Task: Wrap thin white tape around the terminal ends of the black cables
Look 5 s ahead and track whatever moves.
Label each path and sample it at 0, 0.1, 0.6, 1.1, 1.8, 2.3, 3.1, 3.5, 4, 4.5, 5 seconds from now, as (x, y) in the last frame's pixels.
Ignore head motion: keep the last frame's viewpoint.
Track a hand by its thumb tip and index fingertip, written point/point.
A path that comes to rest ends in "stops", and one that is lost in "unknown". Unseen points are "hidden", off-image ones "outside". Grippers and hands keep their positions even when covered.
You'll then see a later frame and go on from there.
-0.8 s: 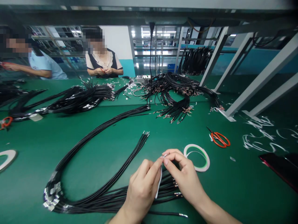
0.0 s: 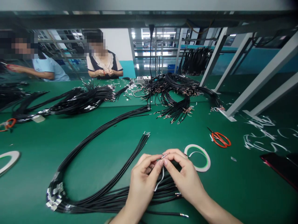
thin white tape strip: (162, 175) (162, 174) (166, 172) (158, 149) (163, 159) (162, 170) (164, 173) (164, 174) (165, 174) (165, 174) (165, 170)
left hand: (161, 163)/(163, 159) (160, 161)/(163, 160) (158, 159)/(159, 155) (159, 162)/(162, 155) (157, 166)/(156, 156) (157, 165)/(155, 159) (158, 166)/(161, 161) (159, 168)/(164, 159) (159, 167)/(164, 160) (159, 165)/(163, 160) (162, 160)/(162, 159)
right hand: (166, 159)/(163, 163) (165, 160)/(163, 164) (163, 161)/(160, 162) (165, 161)/(161, 153) (163, 163)/(161, 153) (164, 163)/(163, 167) (164, 161)/(165, 168) (164, 161)/(164, 167) (164, 160)/(165, 168) (163, 160)/(163, 166) (163, 160)/(161, 162)

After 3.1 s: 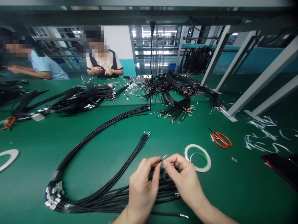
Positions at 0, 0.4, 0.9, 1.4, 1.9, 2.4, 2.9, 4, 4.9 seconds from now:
thin white tape strip: (164, 174) (164, 174) (165, 174) (165, 174) (165, 170) (165, 171) (161, 169) (160, 173) (162, 174)
left hand: (158, 166)/(161, 161) (159, 168)/(164, 159) (159, 167)/(165, 160) (159, 165)/(164, 160) (162, 160)/(162, 159) (160, 158)/(159, 160) (159, 159)/(160, 160) (160, 158)/(160, 168) (162, 159)/(160, 168)
right hand: (164, 161)/(165, 168) (164, 161)/(165, 167) (164, 161)/(165, 168) (163, 160)/(163, 166) (164, 160)/(161, 162) (163, 163)/(162, 167) (164, 161)/(163, 167) (164, 160)/(163, 165) (163, 160)/(160, 164)

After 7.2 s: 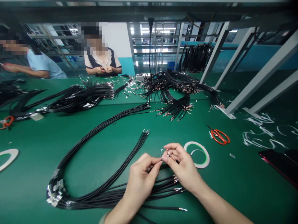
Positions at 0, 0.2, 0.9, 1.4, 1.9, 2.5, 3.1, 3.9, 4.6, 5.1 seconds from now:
black cable with metal terminal: (161, 159) (161, 159) (160, 160) (159, 158) (171, 183) (165, 187) stops
thin white tape strip: (165, 153) (167, 152) (168, 151) (169, 148) (177, 135) (158, 157) (158, 157) (169, 149) (163, 148) (161, 149)
black cable with metal terminal: hidden hidden hidden hidden hidden hidden hidden (139, 151) (158, 156) (158, 158)
left hand: (161, 162)/(163, 163) (161, 160)/(161, 161) (162, 161)/(157, 161) (161, 160)/(158, 159) (172, 190)/(184, 195) (158, 156)/(152, 149) (157, 155)/(157, 154) (138, 154)/(137, 154) (157, 159)/(158, 159) (158, 162)/(159, 162)
right hand: (164, 157)/(165, 149) (164, 158)/(165, 146) (163, 158)/(165, 145) (165, 154)/(167, 142) (180, 138)/(178, 129) (159, 157)/(155, 150) (160, 159)/(155, 148) (167, 149)/(163, 150) (166, 148)/(165, 150) (163, 152)/(163, 153)

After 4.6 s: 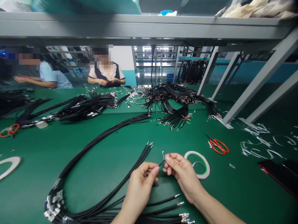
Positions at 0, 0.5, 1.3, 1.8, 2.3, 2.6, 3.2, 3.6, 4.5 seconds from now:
thin white tape strip: (165, 157) (163, 157) (173, 157) (170, 160) stops
black cable with metal terminal: (160, 165) (160, 167) (162, 161) (164, 166) (165, 166) (167, 166) (165, 166) (162, 167) (160, 163)
left hand: (159, 168)/(160, 168) (160, 170)/(161, 171) (159, 169)/(166, 161) (161, 172)/(165, 167) (161, 174)/(166, 169) (161, 175)/(170, 168) (161, 173)/(167, 164) (164, 169)/(167, 163) (161, 161)/(162, 162)
right hand: (168, 157)/(166, 158) (165, 160)/(165, 162) (170, 163)/(167, 171) (168, 166)/(171, 179) (168, 166)/(172, 178) (169, 166)/(173, 180) (168, 166)/(171, 180) (167, 165)/(168, 177) (166, 169)/(164, 176)

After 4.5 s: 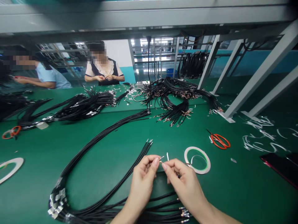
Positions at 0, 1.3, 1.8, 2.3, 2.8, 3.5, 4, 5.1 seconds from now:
thin white tape strip: (168, 159) (167, 160) (174, 154) (167, 157) (170, 161) stops
black cable with metal terminal: (159, 161) (159, 160) (158, 158) (160, 167) (158, 163) (161, 163) stops
left hand: (160, 158)/(161, 160) (160, 160)/(160, 163) (161, 161)/(158, 158) (164, 167)/(156, 165) (157, 165)/(155, 159) (159, 168)/(162, 163) (159, 168)/(163, 161) (159, 168)/(164, 161)
right hand: (165, 166)/(163, 173) (166, 166)/(165, 173) (172, 160)/(169, 158) (163, 162)/(165, 156) (167, 168)/(166, 169) (166, 166)/(167, 176) stops

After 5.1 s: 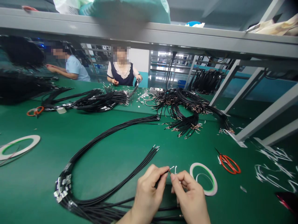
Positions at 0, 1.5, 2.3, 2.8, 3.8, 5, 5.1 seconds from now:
left hand: (166, 176)/(171, 169) (169, 171)/(170, 169) (164, 175)/(167, 169) (165, 176)/(170, 172) (164, 175)/(169, 169) (169, 172)/(169, 171) (170, 172)/(169, 170)

